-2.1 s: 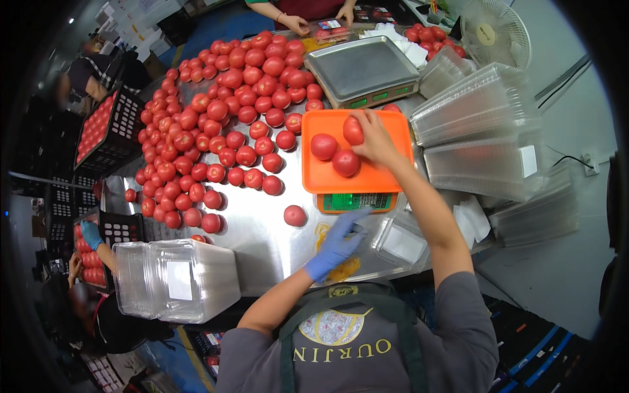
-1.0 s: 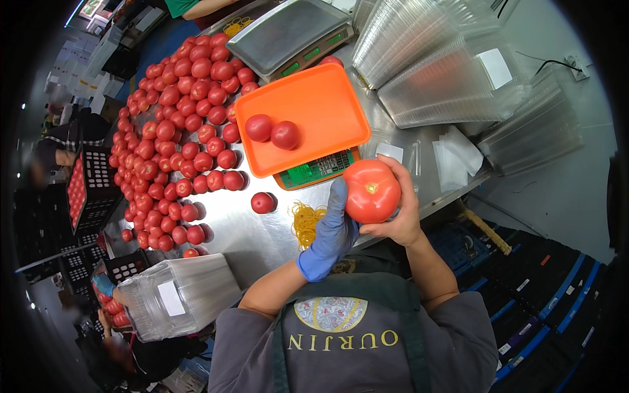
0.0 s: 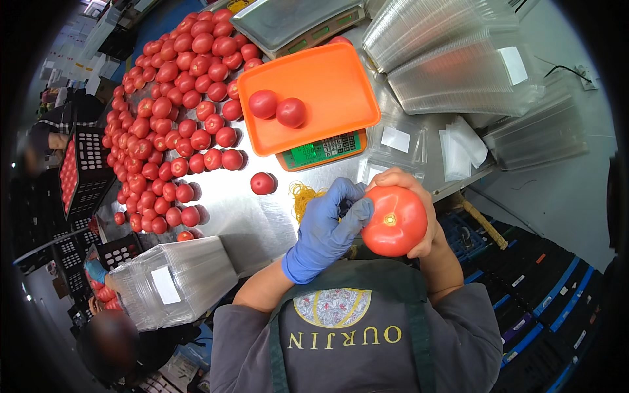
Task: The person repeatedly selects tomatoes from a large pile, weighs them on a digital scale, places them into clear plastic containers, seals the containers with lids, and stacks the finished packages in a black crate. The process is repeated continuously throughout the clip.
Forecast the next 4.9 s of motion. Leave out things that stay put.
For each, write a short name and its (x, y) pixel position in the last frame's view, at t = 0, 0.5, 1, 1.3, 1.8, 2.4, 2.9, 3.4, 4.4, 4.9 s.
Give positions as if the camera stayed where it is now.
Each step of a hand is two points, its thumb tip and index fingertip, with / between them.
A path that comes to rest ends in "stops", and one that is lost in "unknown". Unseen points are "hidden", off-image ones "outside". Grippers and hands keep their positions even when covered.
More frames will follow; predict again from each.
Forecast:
large red tomato: (393, 221) (392, 219) (369, 188) (331, 201) (415, 173) (404, 130) (438, 125) (456, 120) hidden hidden
left hand: (368, 202)/(357, 203) (373, 210)/(360, 208) (345, 192)/(336, 186) (308, 211)/(311, 208) (305, 207)/(319, 207) (319, 206)/(325, 205) (342, 202)/(345, 198) (292, 199)/(291, 192) (271, 193)/(248, 179) (269, 191)/(247, 178)
right hand: (408, 262)/(374, 181) (414, 255)/(374, 181) (377, 220)/(348, 162) (335, 236)/(304, 182) (411, 179)/(417, 156) (399, 144)/(407, 113) (432, 125)/(442, 110) (448, 130)/(461, 107) (167, 150)/(156, 142) (154, 162)/(148, 142)

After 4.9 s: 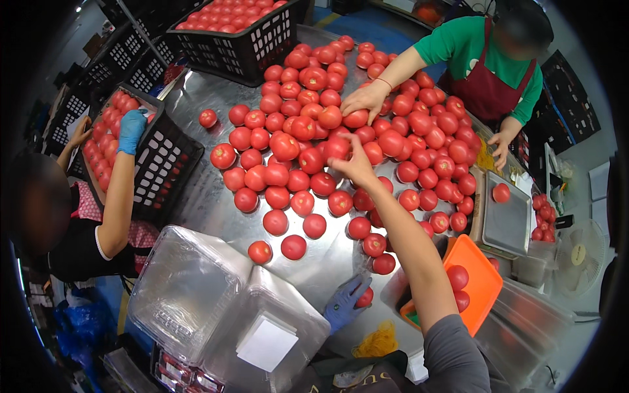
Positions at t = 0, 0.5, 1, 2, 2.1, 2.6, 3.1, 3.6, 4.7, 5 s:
red tomato: (459, 300) (459, 300) (459, 300) (459, 300) (459, 300) (459, 300) (452, 292) (466, 335) (422, 366) (417, 365)
red tomato: hidden hidden (431, 189) (472, 282) (472, 282) (472, 282) (484, 338) (425, 370) (414, 369) (423, 370)
red tomato: (364, 297) (364, 297) (362, 294) (370, 303) (372, 297) (377, 292) stops
red tomato: (337, 148) (318, 272) stops
clear plastic clamshell container: (418, 365) (418, 365) (418, 365) (418, 365) (431, 352) stops
left hand: (369, 304)/(370, 280) (369, 303)/(370, 279) (367, 303)/(366, 276) (370, 311)/(379, 288) (372, 306)/(380, 281) (445, 290)/(463, 274) (442, 305)/(467, 291) (475, 326)/(476, 322) (417, 375)/(437, 358) (413, 375)/(433, 358)
right hand: (329, 162)/(339, 135) (388, 154)/(381, 133) (451, 184)/(425, 173) (455, 348)/(465, 345) (450, 357)/(460, 356) (467, 308)/(489, 294) (491, 349)/(486, 321) (414, 372)/(434, 363) (406, 374)/(422, 364) (416, 375)/(434, 365)

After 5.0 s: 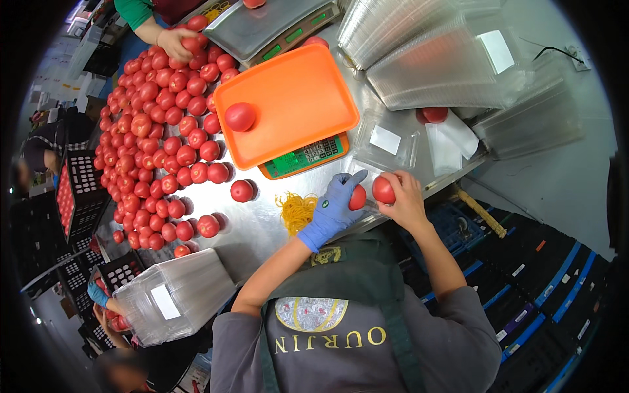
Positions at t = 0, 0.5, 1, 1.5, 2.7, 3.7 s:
red tomato: (240, 117) (240, 117) (248, 121) (367, 164) hidden (299, 247)
red tomato: (355, 197) (365, 191) (361, 196) (356, 200) (359, 183) (276, 230)
red tomato: (385, 190) (383, 199) (377, 200) (377, 200) (391, 192) (318, 260)
clear plastic clamshell container: (379, 167) (379, 167) (379, 167) (379, 167) (376, 184) (294, 245)
left hand: (366, 209)/(362, 174) (371, 208)/(379, 180) (364, 204)/(366, 181) (361, 210)/(361, 185) (354, 196)/(343, 183) (267, 261)/(276, 240)
right hand: (381, 202)/(383, 176) (382, 191)/(386, 175) (244, 121)/(244, 105) (374, 159)/(369, 150) (398, 201)/(403, 190) (306, 203)/(309, 199)

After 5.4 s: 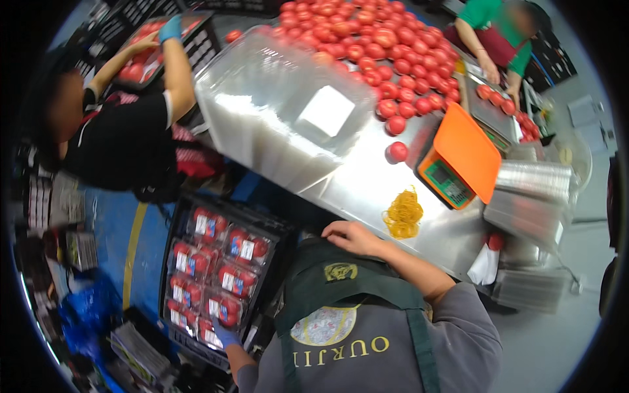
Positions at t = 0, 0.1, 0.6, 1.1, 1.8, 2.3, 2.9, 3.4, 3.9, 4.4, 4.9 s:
red tomato: (397, 152) (397, 152) (402, 160) (462, 178) (485, 172) stops
red tomato: (354, 136) (354, 136) (354, 136) (354, 141) (456, 172) (463, 139) (470, 153) stops
red tomato: hidden hidden hidden hidden hidden hidden hidden hidden hidden (381, 28) (478, 143)
left hand: (212, 313)/(217, 310) (209, 313)/(214, 312) (318, 209)/(317, 189) (367, 150)/(354, 135) (452, 163)/(447, 167) (383, 175)/(383, 182) (363, 186)/(362, 193) (372, 158)/(370, 157) (371, 53)/(364, 32) (388, 39)/(376, 30) (475, 137)/(474, 125)
right hand: (337, 234)/(331, 231) (348, 220)/(343, 213) (413, 149)/(395, 151) (475, 169)/(457, 164) (452, 180)/(463, 153) (454, 129)/(455, 124) (353, 61)/(353, 52) (377, 76)/(383, 71) (426, 210)/(426, 207) (430, 229)/(429, 227) (572, 216)/(576, 214)

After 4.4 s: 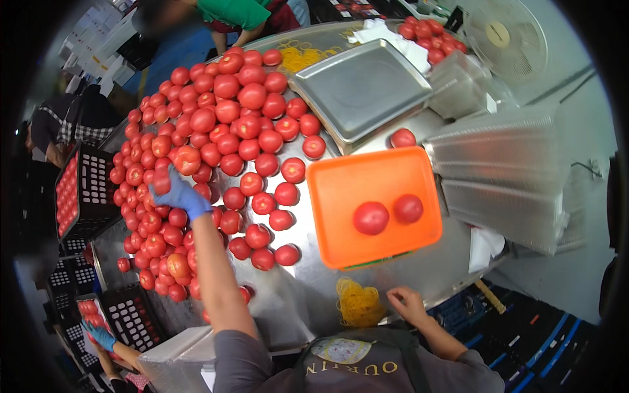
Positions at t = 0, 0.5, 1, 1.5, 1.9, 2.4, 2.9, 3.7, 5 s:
red tomato: (371, 218) (371, 218) (371, 218) (371, 218) (371, 218) (371, 218) (371, 218) (371, 218) (369, 259)
red tomato: (162, 182) (372, 177) (380, 184) (380, 184) (380, 184) (380, 184) (380, 184) (380, 184) (422, 230)
clear plastic clamshell container: hidden hidden (510, 124) (498, 110) (517, 113) (546, 220) (421, 274) (424, 254) (423, 263)
left hand: (183, 166)/(167, 172) (362, 173)/(349, 153) (309, 299)/(305, 289) (342, 303)/(341, 293) (341, 300)/(342, 291) (359, 309)/(334, 297) (397, 299)/(403, 295) (409, 300)/(417, 289) (349, 258)/(364, 229)
right hand: (389, 297)/(389, 293) (572, 197)/(578, 185) (549, 155)/(545, 148) (539, 135)/(538, 131) (541, 133)/(537, 133) (546, 318)/(545, 322) (450, 284)/(449, 271) (471, 263)/(472, 262) (439, 217)/(410, 212)

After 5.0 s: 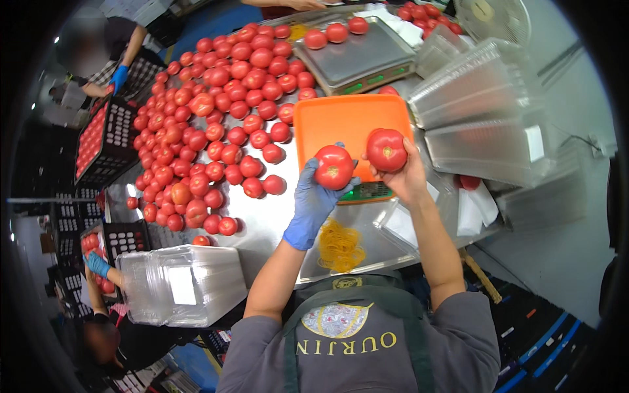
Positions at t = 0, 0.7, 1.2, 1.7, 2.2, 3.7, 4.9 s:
red tomato: (378, 141) (378, 141) (378, 141) (407, 187) (410, 221) hidden hidden
red tomato: (333, 167) (409, 213) (401, 224) (396, 231) (394, 232) (305, 266) (298, 334)
red tomato: (387, 150) (421, 239) (410, 244) (411, 243) (411, 243) (331, 290) (305, 300)
clear plastic clamshell container: (408, 218) (408, 218) (408, 218) (408, 218) (412, 213) (315, 277) (306, 310)
yellow rubber band: hidden hidden hidden hidden hidden (334, 224) (279, 289)
left hand: (311, 157)/(333, 146) (409, 211)/(411, 195) (394, 254)/(404, 227) (397, 253)/(407, 229) (390, 245)/(402, 228) (289, 271)/(300, 254) (291, 312)/(302, 299)
right hand: (402, 137)/(376, 136) (417, 239)/(426, 227) (405, 234)/(414, 226) (394, 192)/(410, 171) (438, 210)/(439, 204) (336, 223)/(341, 221) (289, 289)/(277, 285)

